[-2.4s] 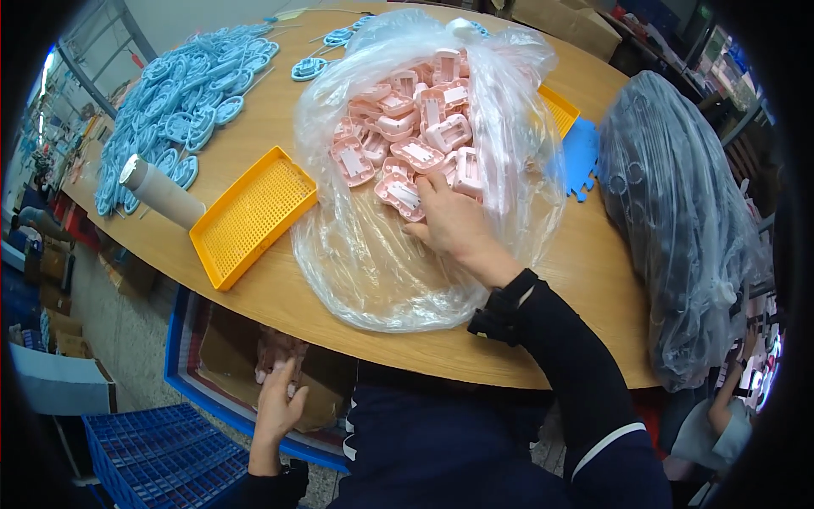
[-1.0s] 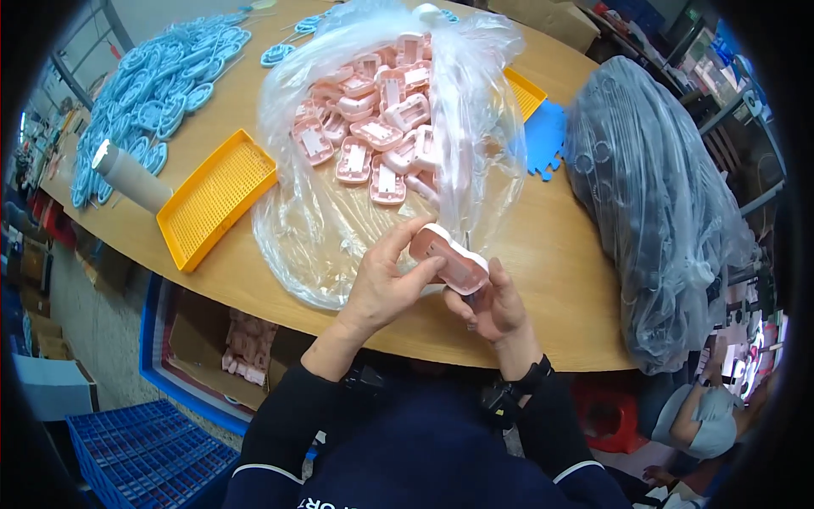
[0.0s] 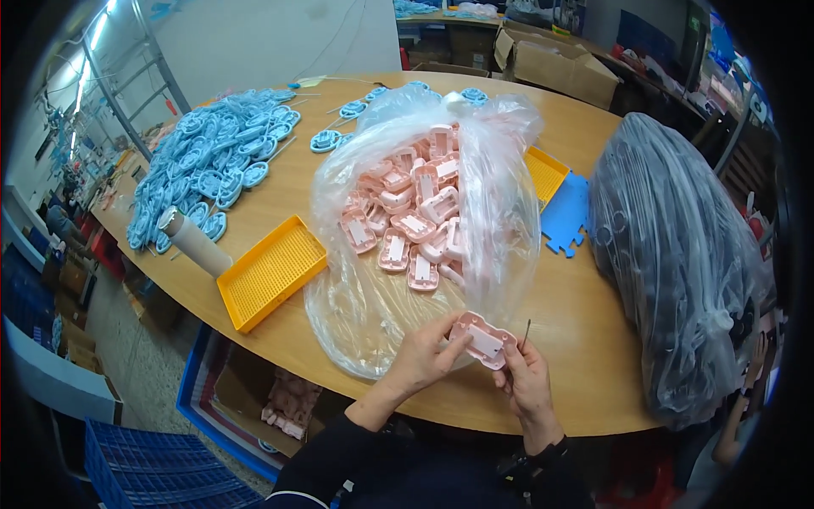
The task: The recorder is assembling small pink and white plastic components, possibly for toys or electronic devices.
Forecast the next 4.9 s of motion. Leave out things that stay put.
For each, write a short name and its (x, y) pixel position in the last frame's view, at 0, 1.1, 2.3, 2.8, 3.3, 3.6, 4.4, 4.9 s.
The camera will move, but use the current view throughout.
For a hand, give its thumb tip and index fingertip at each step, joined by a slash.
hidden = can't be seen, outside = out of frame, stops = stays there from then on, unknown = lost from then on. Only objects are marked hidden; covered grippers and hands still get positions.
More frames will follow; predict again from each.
pink plastic casing: (483, 341) (447, 329) (441, 333) (456, 330) (448, 325) stops
thin metal tool: (525, 335) (488, 324) (484, 323) (505, 317) (494, 316) stops
left hand: (466, 336)/(463, 313) (427, 314)/(424, 302) (420, 317)/(418, 303) (422, 310)/(432, 302) stops
right hand: (511, 341)/(497, 339) (475, 336)/(464, 334) (469, 335)/(456, 335) (480, 333)/(466, 327) (472, 329)/(459, 322) stops

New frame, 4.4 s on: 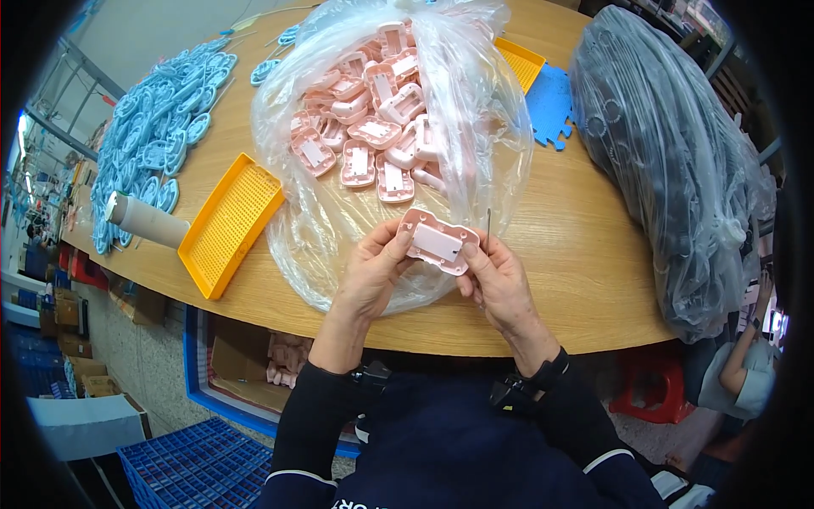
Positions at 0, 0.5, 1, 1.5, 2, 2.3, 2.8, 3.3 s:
pink plastic casing: (438, 242) (436, 241) (434, 241) (404, 255) (413, 265) stops
thin metal tool: (488, 225) (488, 225) (486, 236) hidden hidden hidden (447, 254) (444, 258)
left hand: (404, 231)/(416, 219) (405, 236)/(417, 219) (407, 235)/(415, 212) (370, 231)/(397, 212) (390, 245)/(403, 216) (385, 242)/(407, 218) (399, 244)/(408, 211) (420, 252)/(428, 241)
right hand: (468, 242)/(451, 238) (467, 244)/(451, 236) (459, 253)/(448, 239) (429, 282)/(429, 244) (444, 272)/(423, 230) (443, 273)/(426, 236) (468, 267)/(438, 243) (464, 271)/(434, 250)

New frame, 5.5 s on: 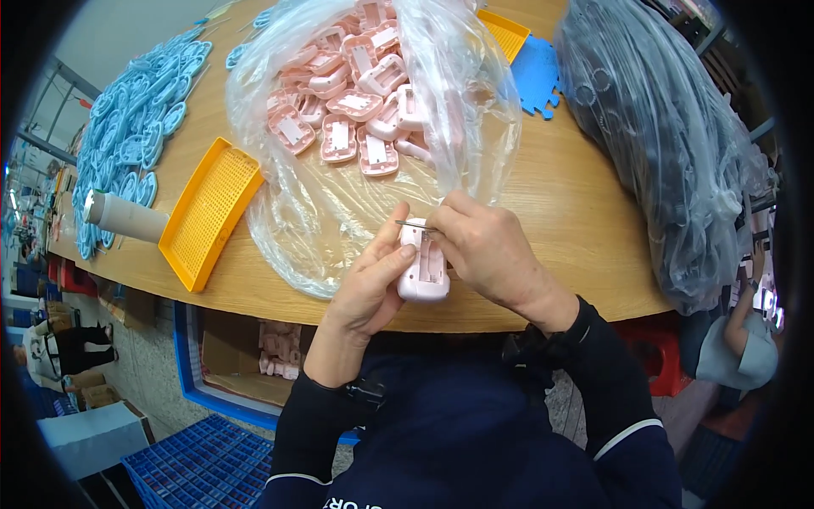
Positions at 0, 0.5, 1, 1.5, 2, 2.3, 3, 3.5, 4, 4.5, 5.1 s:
pink plastic casing: (424, 261) (420, 267) (264, 165) (316, 222) (351, 261) (360, 263) (379, 248) (399, 329) (359, 271) (397, 254) (420, 255)
thin metal tool: (415, 225) (341, 174) (262, 123) (329, 148) (346, 177) (357, 194) (380, 232) (402, 218) (425, 204) (448, 190) hidden
left hand: (412, 246)/(414, 210) (405, 249)/(420, 218) (234, 153)/(251, 114) (306, 223)/(295, 166) (340, 250)/(333, 202) (351, 255)/(344, 203) (372, 242)/(389, 240) (395, 333)/(411, 308) (340, 274)/(356, 253) (395, 245)/(402, 222) (433, 274)/(433, 264)
right hand: (441, 237)/(443, 229) (453, 266)/(424, 246) (281, 134)/(257, 124) (324, 193)/(326, 176) (349, 233)/(350, 219) (358, 238)/(358, 226) (390, 237)/(381, 215) (414, 324)/(420, 305) (441, 229)/(443, 223) (423, 224)/(430, 223) (441, 266)/(447, 262)

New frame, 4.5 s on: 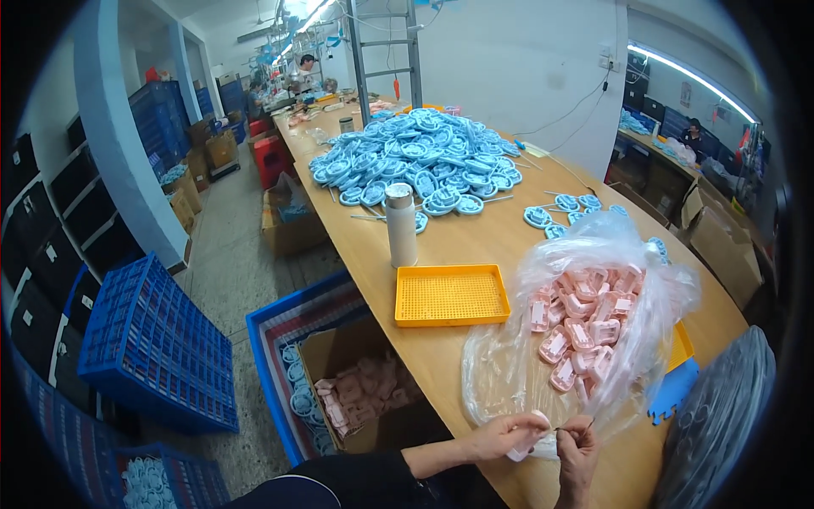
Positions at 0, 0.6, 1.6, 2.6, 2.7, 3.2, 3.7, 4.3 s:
pink plastic casing: (528, 435) (543, 446) (530, 448) (546, 444) (552, 443) (563, 420) (507, 402) (526, 419)
thin metal tool: (588, 426) hidden (548, 445) (560, 444) (567, 450) (601, 475) (593, 447) (581, 412)
left hand: (534, 430)/(547, 423) (538, 459)/(544, 455) (533, 441)/(542, 422) (550, 446)/(559, 417) (556, 447)/(566, 417) (560, 427)/(586, 407) (506, 395)/(517, 381) (525, 412)/(539, 397)
right hand: (560, 433)/(564, 435) (545, 459)/(548, 460) (549, 450)/(557, 443) (554, 446)/(561, 438) (559, 448)/(566, 440) (590, 473)/(592, 469) (556, 426)/(560, 427) (558, 425)/(562, 428)

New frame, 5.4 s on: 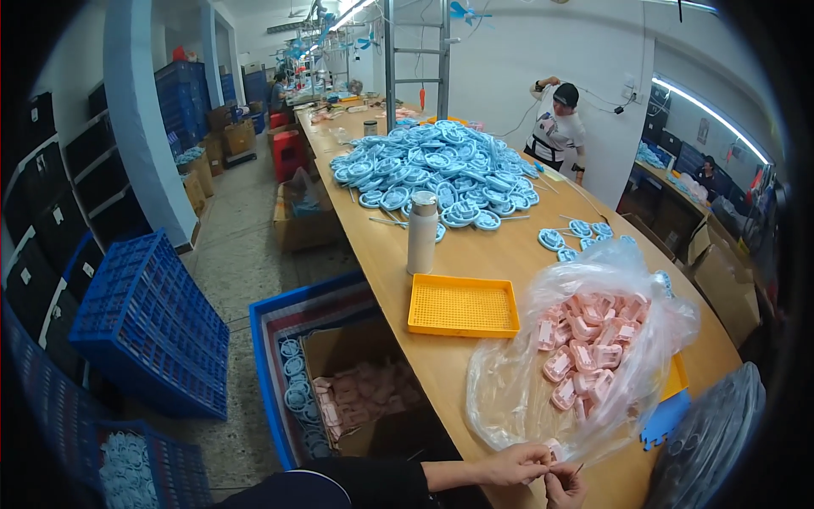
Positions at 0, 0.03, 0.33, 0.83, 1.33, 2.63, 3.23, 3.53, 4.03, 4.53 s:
pink plastic casing: (547, 456) (546, 457) (530, 444) (537, 463) (542, 461) (533, 459) (545, 467) (546, 466) (546, 466) (550, 459)
thin metal tool: (576, 471) (576, 471) (575, 466) (574, 457) (560, 453) (548, 460) hidden hidden hidden hidden
left hand: (550, 468)/(546, 470) (548, 469)/(545, 472) (530, 436)/(539, 415) (542, 452)/(552, 438) (544, 453)/(555, 434) (536, 458)/(552, 434) (549, 465)/(566, 444) (546, 464)/(566, 441) (546, 463)/(563, 442) (555, 455)/(570, 435)
right hand: (551, 475)/(552, 469) (550, 476)/(550, 471) (556, 445)/(557, 450) (562, 461)/(563, 459) (560, 460)/(564, 455) (547, 463)/(556, 455) (562, 473)/(572, 467) (560, 472)/(570, 467) (561, 474)/(571, 469) (569, 463)/(579, 455)

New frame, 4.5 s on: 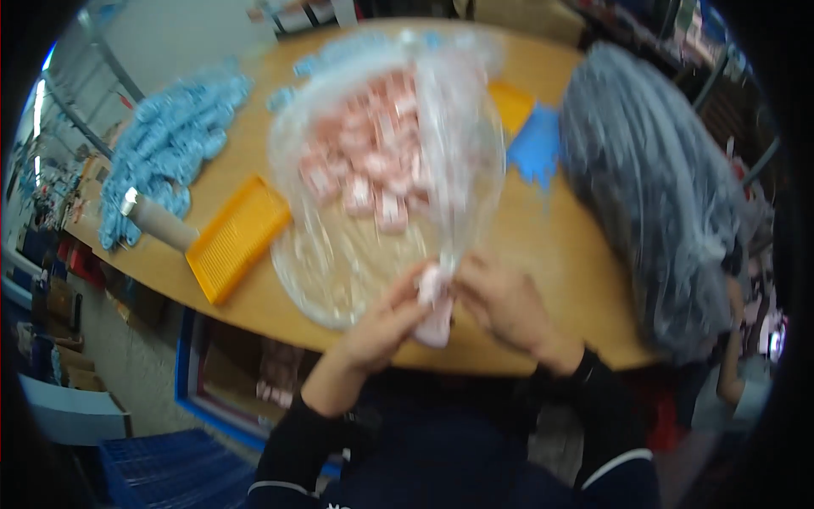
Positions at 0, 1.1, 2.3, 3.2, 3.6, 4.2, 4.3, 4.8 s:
pink plastic casing: (434, 305) (433, 312) (406, 311) (409, 311) (417, 312) (428, 307) (427, 309) (347, 368)
thin metal tool: hidden (433, 286) hidden (441, 280) (423, 274) (434, 269) (432, 271) hidden
left hand: (429, 302)/(433, 262) (429, 308)/(431, 269) (397, 304)/(414, 287) (403, 310)/(413, 283) (413, 323)/(418, 288) (428, 310)/(434, 283) (418, 319)/(425, 289) (333, 378)/(354, 353)
right hand: (457, 294)/(459, 278) (455, 297)/(459, 283) (452, 305)/(429, 286) (439, 296)/(430, 279) (428, 298)/(425, 278) (439, 294)/(438, 276) (433, 297)/(433, 278) (537, 283)/(523, 286)

